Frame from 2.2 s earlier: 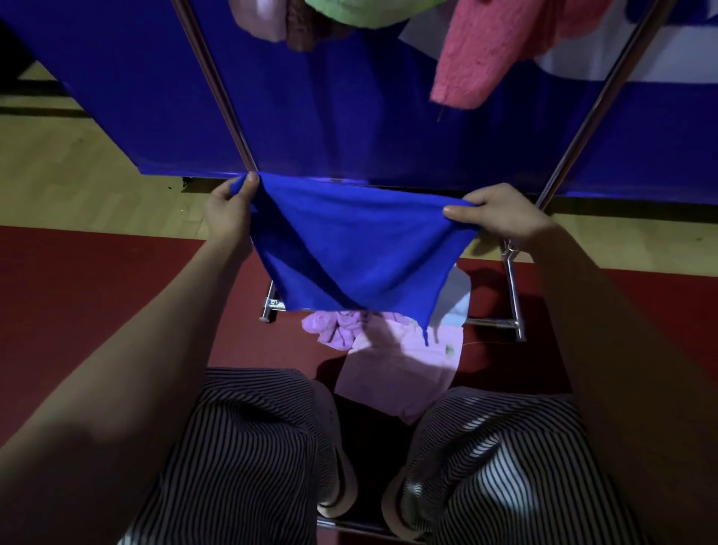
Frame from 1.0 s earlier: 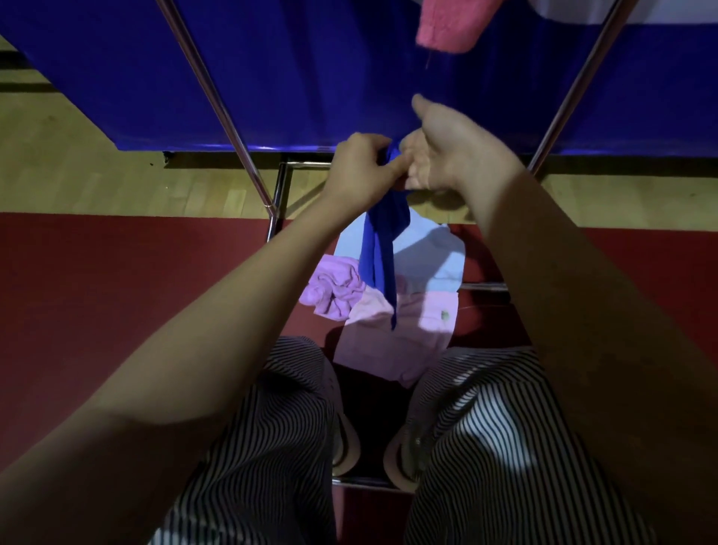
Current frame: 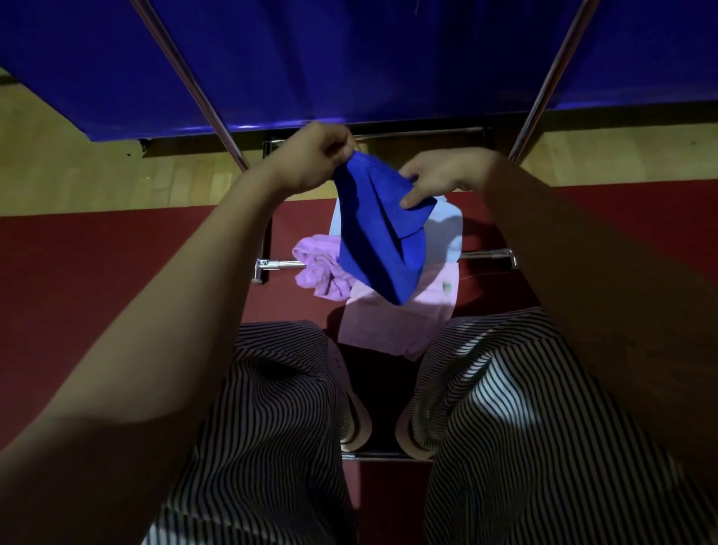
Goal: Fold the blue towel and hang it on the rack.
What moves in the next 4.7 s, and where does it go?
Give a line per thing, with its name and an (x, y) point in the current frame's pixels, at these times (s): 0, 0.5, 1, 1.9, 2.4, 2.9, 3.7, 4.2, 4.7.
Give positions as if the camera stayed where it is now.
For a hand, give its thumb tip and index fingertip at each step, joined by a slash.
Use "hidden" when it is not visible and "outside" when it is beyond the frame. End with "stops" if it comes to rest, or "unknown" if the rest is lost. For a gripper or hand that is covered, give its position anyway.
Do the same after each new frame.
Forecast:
small royal blue towel: (381, 225) (370, 198) (384, 193) (365, 221) (372, 202) (357, 204) (380, 207) (359, 168) (389, 148)
left hand: (348, 148)/(352, 162) (325, 155)/(332, 152) (307, 124)/(312, 119) (350, 144)/(355, 157) (351, 152)/(355, 154) (356, 148)/(355, 156) (343, 121)/(348, 125) (370, 144)/(357, 122) (387, 216)/(390, 204)
right hand: (402, 206)/(399, 203) (408, 132)/(410, 141) (425, 110)/(431, 118) (368, 140)/(378, 151) (367, 139)/(363, 148) (357, 135)/(347, 161) (372, 134)/(375, 132) (357, 113)/(359, 109) (405, 54)/(398, 58)

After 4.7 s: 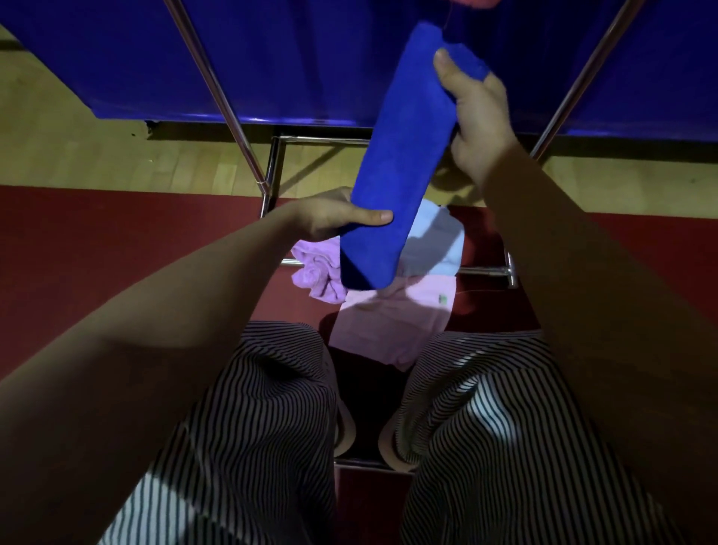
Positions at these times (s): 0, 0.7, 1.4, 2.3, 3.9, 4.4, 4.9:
small royal blue towel: (404, 157) (357, 241) (376, 196) hidden hidden hidden hidden
left hand: (394, 225)/(398, 214) (387, 214)/(391, 219) (387, 167)/(395, 177) unknown
right hand: (430, 66)/(422, 69) (354, 159)/(337, 181) (374, 170)/(367, 174) unknown

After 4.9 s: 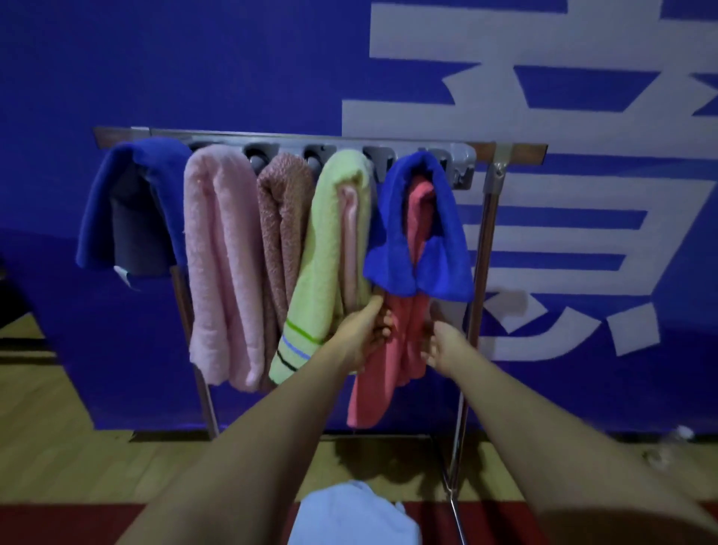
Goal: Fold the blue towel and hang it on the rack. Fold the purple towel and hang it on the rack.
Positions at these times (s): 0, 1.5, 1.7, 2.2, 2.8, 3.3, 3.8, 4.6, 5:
left hand: (382, 286)/(389, 307) outside outside outside (315, 541)/(320, 540) (324, 511)/(328, 515) outside (343, 540)/(343, 541) (330, 533)/(331, 523)
right hand: (429, 307)/(418, 319) outside outside outside (331, 513)/(319, 544) (321, 484)/(310, 505) (333, 501)/(347, 506) (309, 535)/(306, 520) (331, 543)/outside

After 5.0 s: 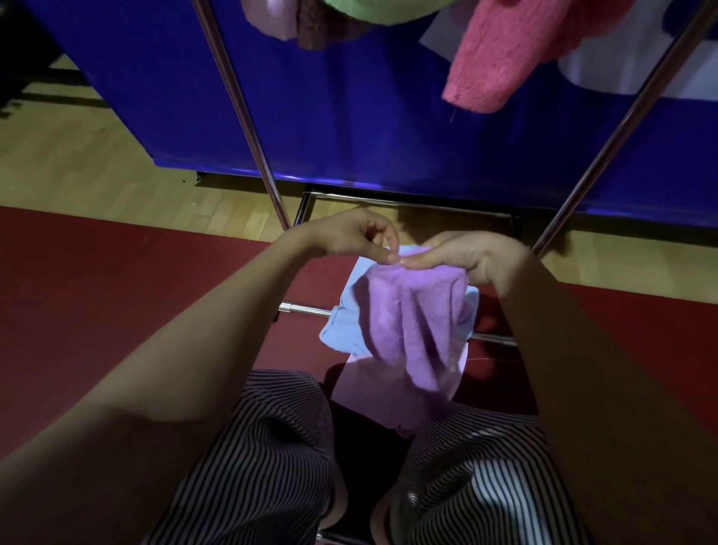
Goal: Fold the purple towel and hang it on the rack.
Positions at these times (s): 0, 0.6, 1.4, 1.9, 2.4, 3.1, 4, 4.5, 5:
purple towel: (413, 320) (430, 283) (422, 311) (415, 296) (414, 279) (400, 245) (407, 260) (397, 272) (396, 271)
left hand: (395, 261)/(398, 253) (390, 275)/(390, 277) (417, 269)/(415, 247) (373, 291)/(362, 294) (359, 273)/(344, 277) (329, 207)/(318, 206) (412, 200)/(415, 196) (421, 206)/(415, 195) (404, 199)/(405, 200)
right hand: (397, 268)/(403, 279) (446, 245)/(453, 258) (424, 274)/(428, 269) (453, 258)/(454, 250) (451, 217)/(458, 233) (480, 197)/(496, 212) (414, 179)/(402, 195) (454, 139)/(385, 208) (425, 161)/(400, 218)

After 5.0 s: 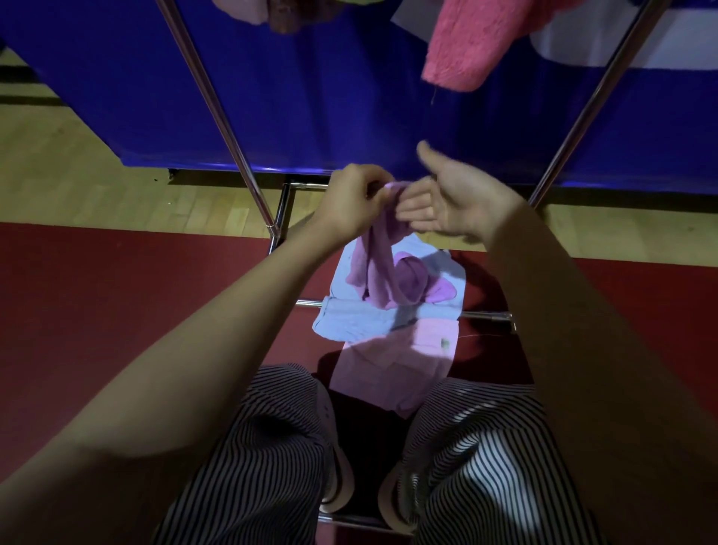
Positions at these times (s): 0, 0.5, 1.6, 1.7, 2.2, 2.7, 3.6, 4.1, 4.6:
purple towel: (387, 256) (385, 253) (374, 231) (373, 230) (379, 228) (432, 103) (406, 183) (450, 194) (402, 165)
left hand: (390, 184)/(391, 185) (357, 189)/(369, 192) (324, 169)/(320, 175) (320, 169)/(318, 174) (328, 167)/(323, 174) outside unknown
right hand: (409, 144)/(387, 203) (403, 235)/(399, 240) (402, 201)/(406, 189) (410, 191)/(411, 182) (423, 166)/(416, 164) outside unknown

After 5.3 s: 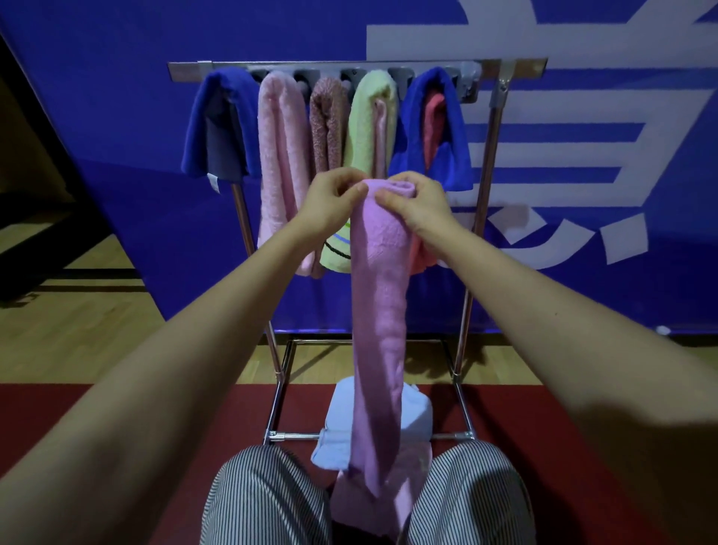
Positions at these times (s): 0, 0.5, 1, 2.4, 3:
purple towel: (379, 326) (374, 297) (390, 273) (437, 325) (434, 273)
left hand: (361, 184)/(367, 185) (393, 266)/(387, 242) (391, 344)/(389, 339) (415, 288)/(419, 284) (470, 179)/(493, 185)
right hand: (377, 195)/(382, 191) (363, 161)/(373, 156) (398, 106)/(408, 103) (394, 281)/(404, 291) (512, 186)/(462, 196)

